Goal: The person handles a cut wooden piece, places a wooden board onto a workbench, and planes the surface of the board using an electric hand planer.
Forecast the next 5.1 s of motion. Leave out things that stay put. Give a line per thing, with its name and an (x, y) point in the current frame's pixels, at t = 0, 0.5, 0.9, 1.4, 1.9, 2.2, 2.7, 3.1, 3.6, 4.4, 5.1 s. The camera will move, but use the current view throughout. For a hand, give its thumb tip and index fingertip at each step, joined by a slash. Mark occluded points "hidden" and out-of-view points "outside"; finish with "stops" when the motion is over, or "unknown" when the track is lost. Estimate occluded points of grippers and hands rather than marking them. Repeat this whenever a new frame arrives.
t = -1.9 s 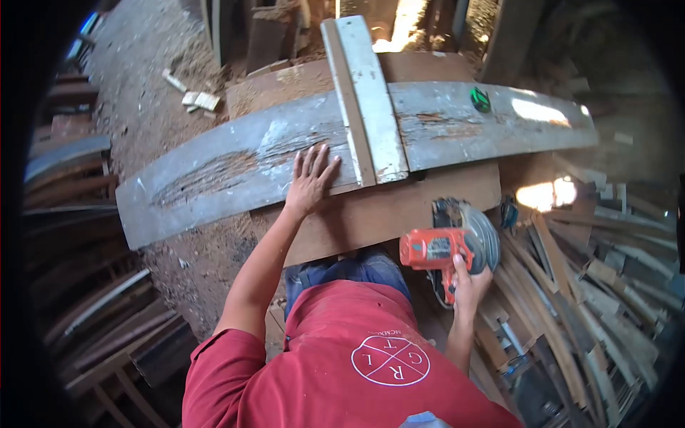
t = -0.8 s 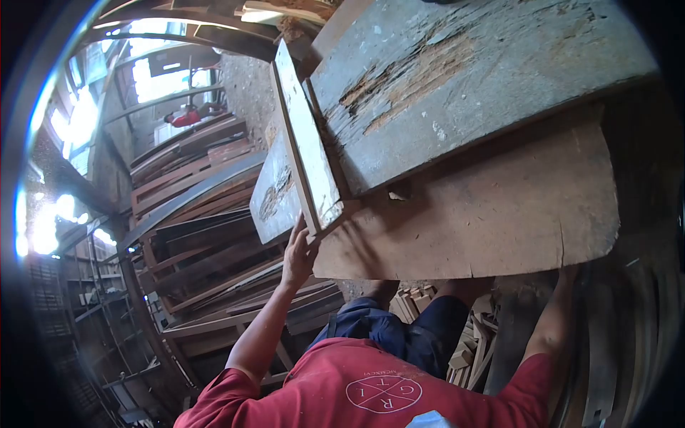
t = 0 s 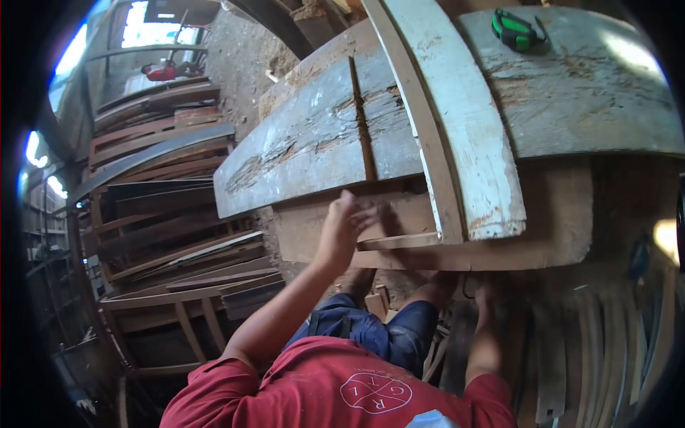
short grey rotted plank piece: (291, 147) (243, 189) (153, 253) (135, 278) (157, 280) (182, 273) (172, 276) (162, 276) (158, 265) (151, 261) (155, 265)
left hand: (344, 195)/(358, 196) (289, 213)/(314, 205) (197, 274)/(213, 254) (172, 292)/(179, 270) (202, 287)/(199, 274) (208, 279)/(202, 270) (197, 275)/(205, 267) (167, 278)/(175, 272) (162, 265)/(166, 263) stops
right hand: (479, 286)/(487, 276) (518, 319)/(532, 306) (183, 295)/(193, 237) (150, 307)/(146, 266) (166, 304)/(165, 271) (190, 312)/(177, 283) (182, 283)/(175, 269) (177, 277)/(169, 268) (173, 269)/(166, 258) (163, 271)/(169, 261) (161, 258)/(166, 255)

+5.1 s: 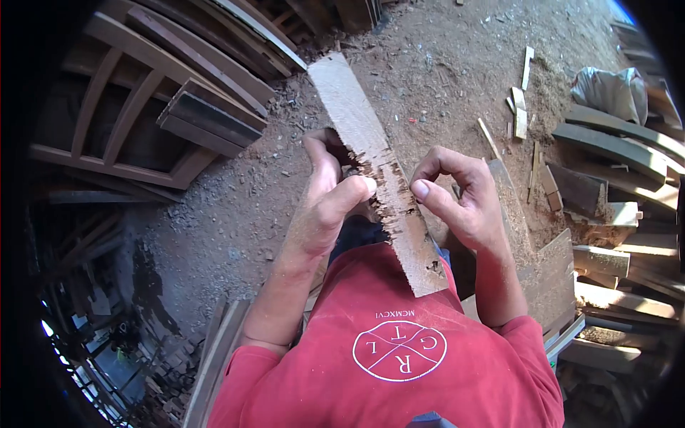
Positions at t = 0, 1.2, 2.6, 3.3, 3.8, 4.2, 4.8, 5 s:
short grey rotted plank piece: (380, 180) (437, 130) (395, 194) (372, 213) (317, 217) (307, 221) (295, 215) (285, 208)
left hand: (365, 177)/(344, 134) (432, 175)/(430, 124) (385, 194)/(337, 99) (342, 226)/(313, 134) (272, 238)/(226, 190) (251, 261)/(209, 221) (275, 235)/(218, 198) (288, 220)/(223, 182)
right hand: (414, 189)/(421, 187) (502, 124)/(493, 132) (417, 217)/(423, 192) (448, 209)/(442, 198) (456, 187)/(449, 180) (458, 175)/(452, 169) (419, 170)/(414, 165) (400, 176)/(396, 171)

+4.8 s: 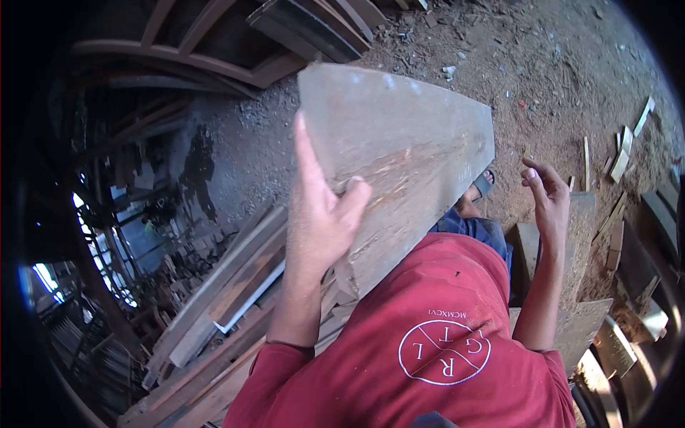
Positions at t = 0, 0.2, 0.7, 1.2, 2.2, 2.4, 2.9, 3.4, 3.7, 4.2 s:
short grey rotted plank piece: (391, 166) (413, 154) (483, 154) (496, 132) (522, 145) (543, 151) (587, 147) (568, 131) (543, 110) outside
left hand: (357, 181)/(299, 114) (384, 174)/(312, 98) (482, 167)/(455, 88) (543, 151)/(506, 76) (585, 171)/(538, 85) (592, 170)/(545, 83) (506, 139)/(506, 112) (527, 62)/(511, 21) outside outside
right hand: (530, 170)/(526, 161) (511, 168)/(507, 159) (524, 200)/(517, 180) (537, 260)/(537, 222) (495, 268)/(550, 289) (517, 267)/(566, 292) (600, 268)/(628, 273) (577, 246)/(607, 260) (527, 178)/(584, 179) outside

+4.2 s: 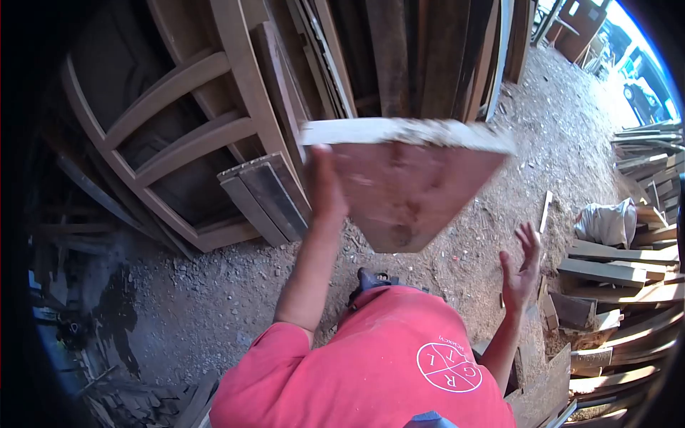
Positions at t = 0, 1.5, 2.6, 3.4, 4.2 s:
short grey rotted plank piece: (405, 177) hidden (318, 190) stops
left hand: (308, 141)/(328, 132) (554, 130)/(549, 126) (397, 321)/(397, 311) (390, 319)/(387, 318) (384, 303)/(381, 303)
right hand: (502, 250)/(530, 224) outside (342, 409)/(339, 409) (403, 399)/(401, 398) (415, 386)/(414, 385)

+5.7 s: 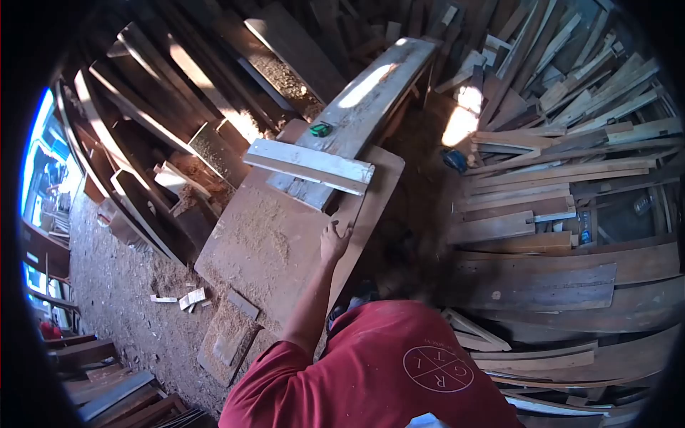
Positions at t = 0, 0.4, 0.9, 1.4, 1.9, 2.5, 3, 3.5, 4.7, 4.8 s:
white wooden saw guide: (309, 166) (325, 149) (520, 161) (506, 207) (477, 250) (485, 246) stops
green tape measure: (320, 129) (320, 129) (320, 129) (320, 129) (320, 129) (320, 129) (320, 129) (318, 133) (453, 72) (450, 66)
left hand: (351, 228)/(336, 221) (368, 216)/(359, 214) (432, 226)/(443, 220) (412, 229)/(413, 207) (372, 260)/(362, 252) (318, 173)/(307, 170) (326, 158)/(310, 156) (326, 136)/(310, 130) (423, 67)/(416, 65) (412, 64)/(404, 64)
right hand: (447, 336)/(444, 338) (466, 279)/(464, 277) (555, 135)/(557, 135) (520, 203)/(518, 208) (509, 249)/(506, 250) (473, 236)/(471, 241) (485, 187)/(485, 190) (481, 157)/(479, 161) (448, 71)/(449, 73) (449, 61)/(448, 63)

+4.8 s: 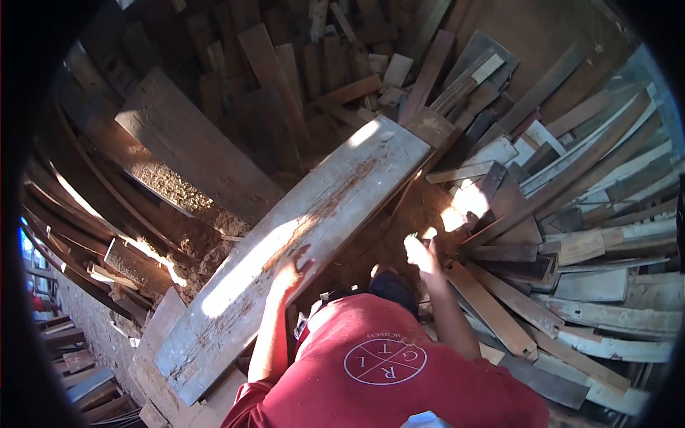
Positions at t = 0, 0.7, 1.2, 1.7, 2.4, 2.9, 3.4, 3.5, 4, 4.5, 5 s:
long grey rotted plank: (291, 244) (291, 244) (291, 256) (282, 266) (278, 229) (277, 103) (167, 136) (96, 205) (78, 203) (120, 182) (120, 182)
green tape measure: (410, 249) (437, 121) stops
left hand: (314, 263)/(307, 248) (322, 268)/(311, 267) (310, 286)/(304, 297) (262, 321)/(269, 312) (247, 274)/(248, 261) (247, 173)/(255, 142) (213, 214)/(225, 208) (212, 245)/(215, 249) (233, 273)/(226, 279) (227, 274)/(220, 279) (223, 275)/(219, 279)
right hand: (412, 239)/(412, 237) (431, 124)/(443, 119) (392, 129)/(402, 133) (398, 133)/(407, 136) (433, 101)/(434, 110) (399, 34)/(394, 42) outside outside unknown

